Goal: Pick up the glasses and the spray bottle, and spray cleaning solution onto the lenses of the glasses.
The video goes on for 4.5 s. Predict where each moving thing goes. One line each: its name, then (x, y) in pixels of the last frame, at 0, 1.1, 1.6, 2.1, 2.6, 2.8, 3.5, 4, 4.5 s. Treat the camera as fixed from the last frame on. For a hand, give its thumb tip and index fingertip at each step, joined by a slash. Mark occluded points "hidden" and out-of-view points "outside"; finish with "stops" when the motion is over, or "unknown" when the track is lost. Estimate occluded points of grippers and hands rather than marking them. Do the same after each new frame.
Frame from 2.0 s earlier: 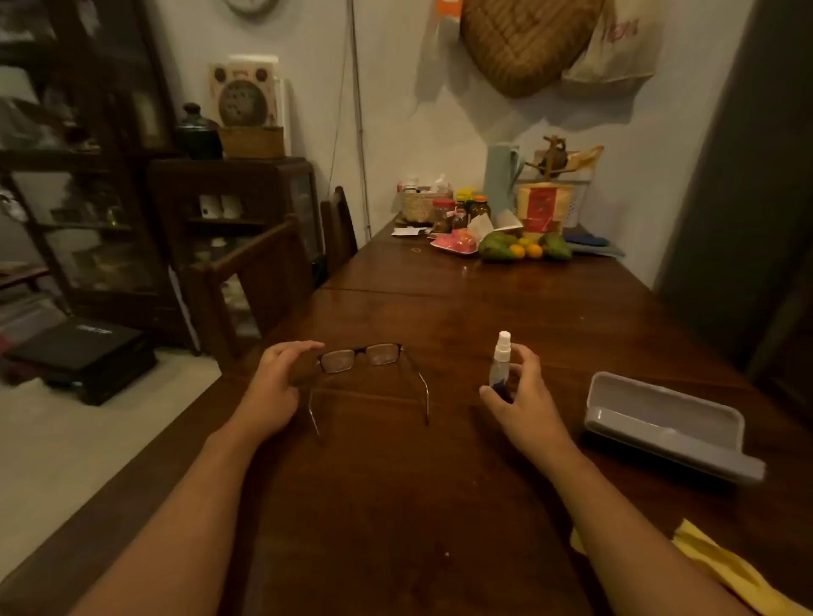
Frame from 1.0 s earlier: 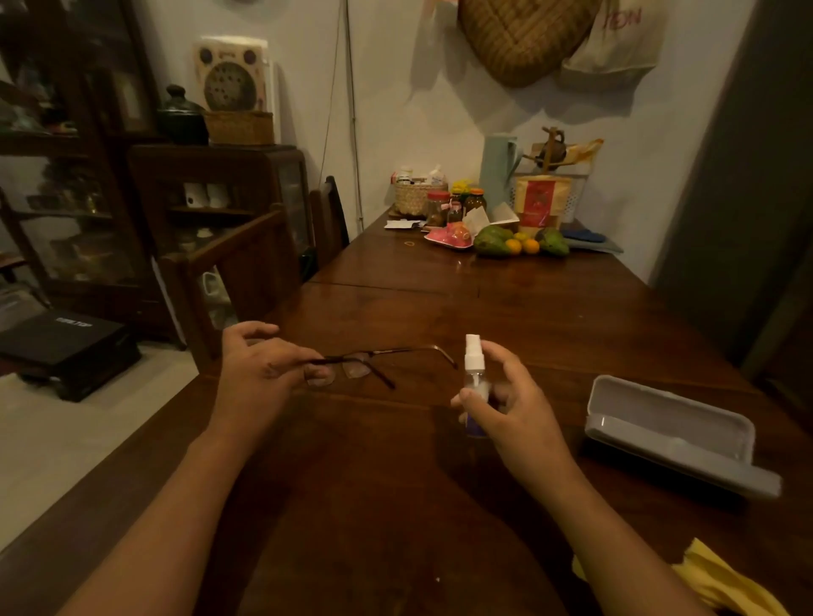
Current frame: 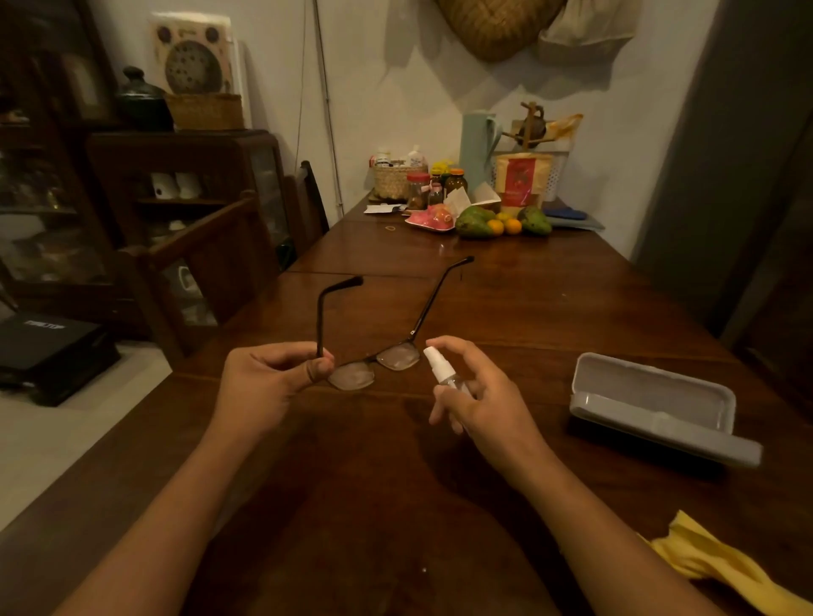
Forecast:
dark-framed eyeglasses: (373, 361) (396, 373) (397, 373) (395, 385) (396, 378) (385, 376) (380, 389) (378, 382) (362, 343)
small spray bottle with white nozzle: (451, 384) (462, 373) (461, 368) (423, 391) (436, 382) (452, 383) (476, 373) (463, 380) (465, 368)
left hand: (332, 362)/(330, 352) (347, 381)/(349, 369) (348, 380)/(348, 369) (360, 382)/(364, 373) (358, 376)/(360, 366) (363, 391)/(357, 377) (373, 396)/(384, 365) (370, 384)/(388, 374) (352, 347)/(359, 326)
right hand: (434, 380)/(430, 336) (448, 382)/(434, 342) (449, 386)/(436, 325) (414, 409)/(391, 365) (425, 403)/(408, 349) (443, 402)/(425, 346) (461, 391)/(447, 335) (452, 397)/(433, 338) (446, 377)/(430, 324)

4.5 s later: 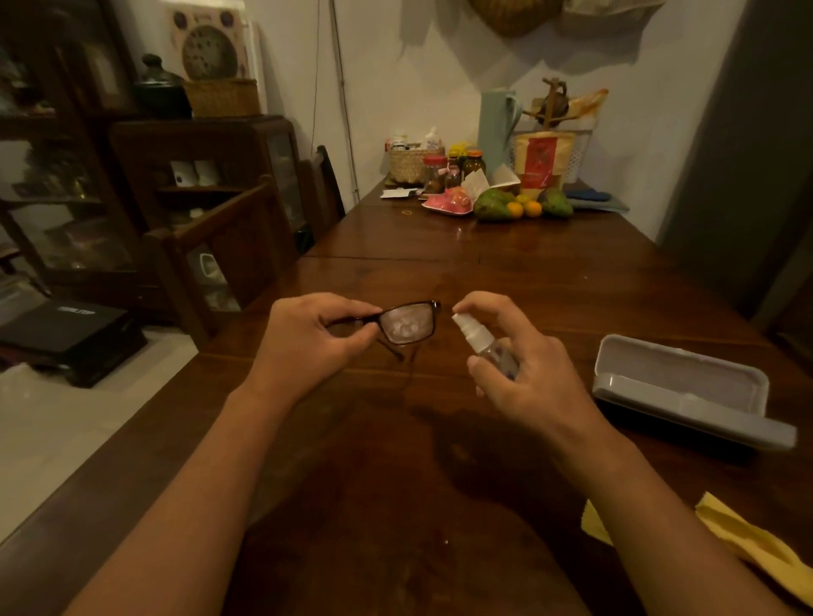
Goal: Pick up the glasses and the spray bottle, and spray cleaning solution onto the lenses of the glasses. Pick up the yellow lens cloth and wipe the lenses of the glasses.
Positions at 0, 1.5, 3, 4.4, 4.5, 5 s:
dark-framed eyeglasses: (384, 323) (431, 330) (396, 352) (427, 364) (433, 370) (452, 404)
small spray bottle with white nozzle: (488, 347) (479, 341) (421, 376) (498, 358) stops
yellow lens cloth: (725, 528) (725, 528) (725, 528) (725, 528) (725, 528) (639, 521)
left hand: (374, 328)/(381, 306) (422, 334)/(434, 313) (408, 334)/(415, 336) (417, 370)/(426, 359) (421, 373)/(430, 362) (443, 410)/(455, 396)
right hand: (469, 356)/(453, 303) (468, 356)/(443, 311) (418, 392)/(380, 342) (479, 388)/(494, 333) (498, 384)/(516, 328) (639, 529)/(624, 478)

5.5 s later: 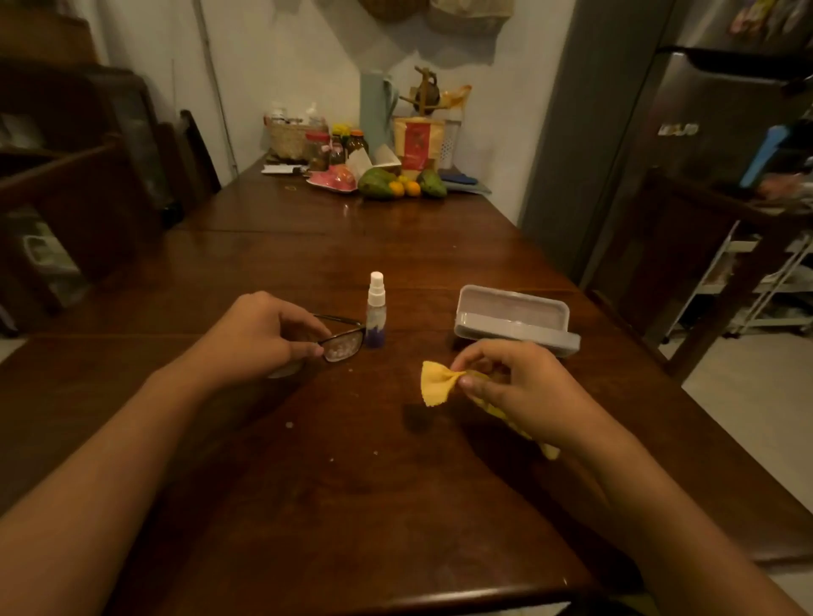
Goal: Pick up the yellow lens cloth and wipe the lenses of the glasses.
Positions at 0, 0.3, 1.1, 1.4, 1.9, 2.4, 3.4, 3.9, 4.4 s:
dark-framed eyeglasses: (327, 342) (300, 317) (296, 299) (304, 298) (303, 301) (306, 305) (304, 301) (299, 295) (295, 291)
yellow lens cloth: (465, 390) (384, 371) (344, 292) (319, 276) (336, 291) (330, 310) (312, 308) (338, 345) (344, 345)
left hand: (321, 351)/(330, 337) (293, 327)/(300, 310) (294, 304)/(299, 286) (302, 301)/(307, 283) (303, 304)/(308, 286) (305, 307)/(312, 291) (304, 303)/(309, 286) (299, 297)/(303, 280) (293, 293)/(297, 281)
right hand: (456, 377)/(446, 368) (370, 325)/(348, 330) (332, 298)/(327, 268) (324, 303)/(316, 281) (338, 302)/(333, 275) (329, 311)/(322, 292) (327, 310)/(313, 296) (328, 312)/(317, 298) (341, 309)/(329, 294)

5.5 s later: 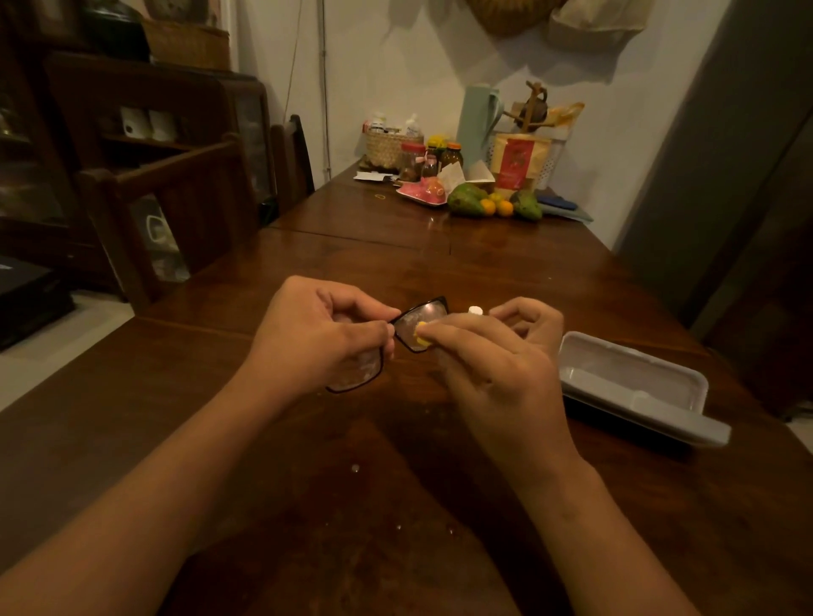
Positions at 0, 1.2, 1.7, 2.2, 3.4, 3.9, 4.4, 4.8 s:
yellow lens cloth: (422, 334) (439, 392) (445, 395) (432, 342) (436, 384) (441, 323) (434, 326) (464, 410)
right hand: (436, 343)/(427, 322) (446, 340)/(443, 316) (443, 337)/(438, 318) (439, 347)/(435, 324) (451, 335)/(452, 313) (449, 328)/(450, 305) (438, 331)/(441, 310) (449, 343)/(443, 322)

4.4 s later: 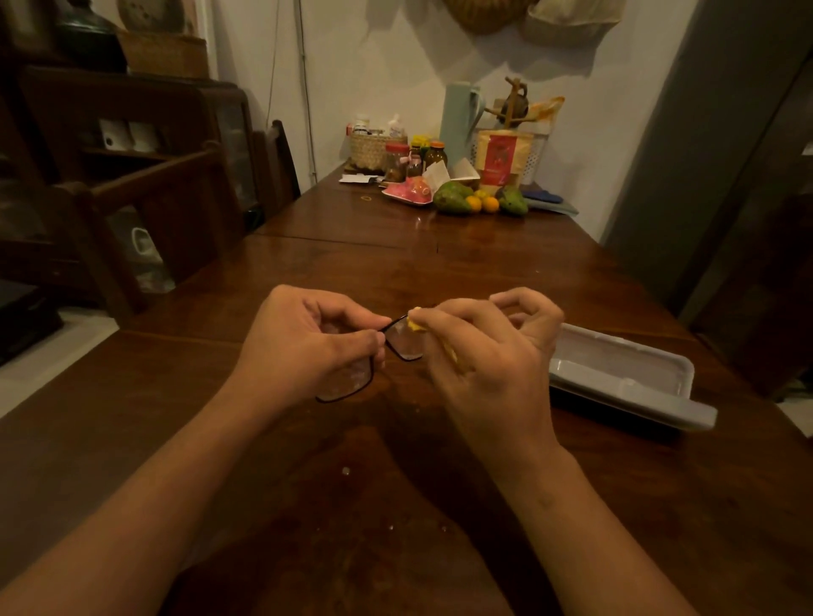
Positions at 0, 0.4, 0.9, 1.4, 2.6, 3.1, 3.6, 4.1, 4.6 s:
dark-framed eyeglasses: (382, 333) (367, 323) (347, 324) (324, 378) (268, 329) (322, 287) (384, 315) (385, 325) (384, 341)
yellow lens cloth: (418, 324) (451, 407) (460, 401) (442, 412) (426, 422) (407, 422) (402, 421) (417, 437) (420, 431)
left hand: (379, 340)/(389, 327) (363, 325)/(370, 316) (344, 329)/(357, 312) (296, 373)/(326, 374) (249, 283)/(256, 260) (249, 257)/(252, 236) (328, 301)/(338, 282) (345, 317)/(363, 293) (363, 308)/(367, 292)
right hand: (422, 329)/(424, 308) (434, 341)/(427, 319) (439, 336)/(434, 312) (423, 350)/(417, 323) (404, 365)/(394, 336) (386, 357)/(382, 323) (392, 334)/(395, 313) (393, 346)/(394, 318) (402, 338)/(406, 313)

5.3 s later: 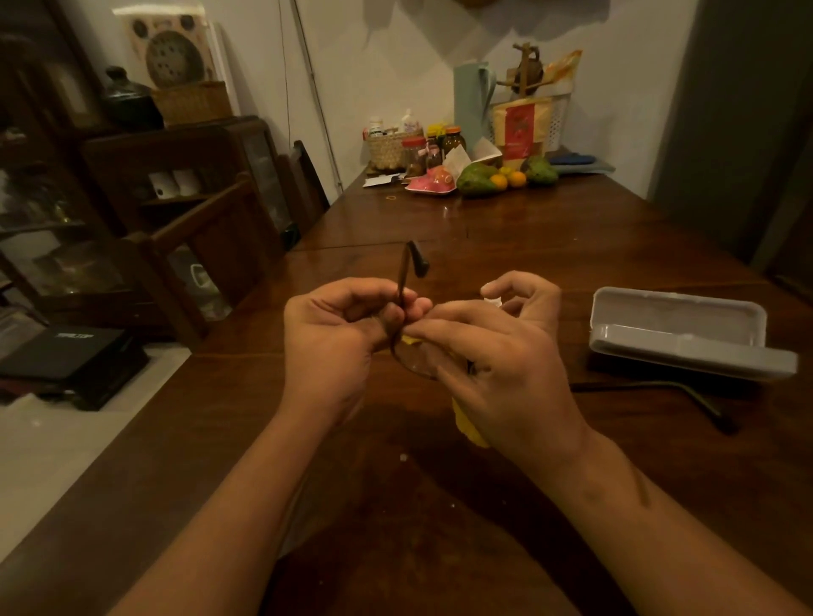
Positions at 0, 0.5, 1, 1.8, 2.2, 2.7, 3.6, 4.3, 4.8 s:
yellow lens cloth: (467, 422) (460, 410) (454, 392) (459, 383) (451, 392) (447, 394) (448, 408) (458, 405) (464, 404)
left hand: (395, 308)/(407, 290) (395, 306)/(405, 288) (385, 308)/(399, 287) (389, 310)/(401, 285) (377, 309)/(389, 280) (381, 314)/(393, 282) (379, 315)/(395, 288) (385, 301)/(397, 281) (389, 302)/(401, 286)
right hand: (416, 345)/(413, 322) (425, 339)/(415, 319) (437, 348)/(412, 336) (444, 334)/(436, 312) (444, 339)/(426, 338) (439, 347)/(417, 341) (431, 369)/(413, 360) (438, 358)/(414, 346) (436, 347)/(418, 331)

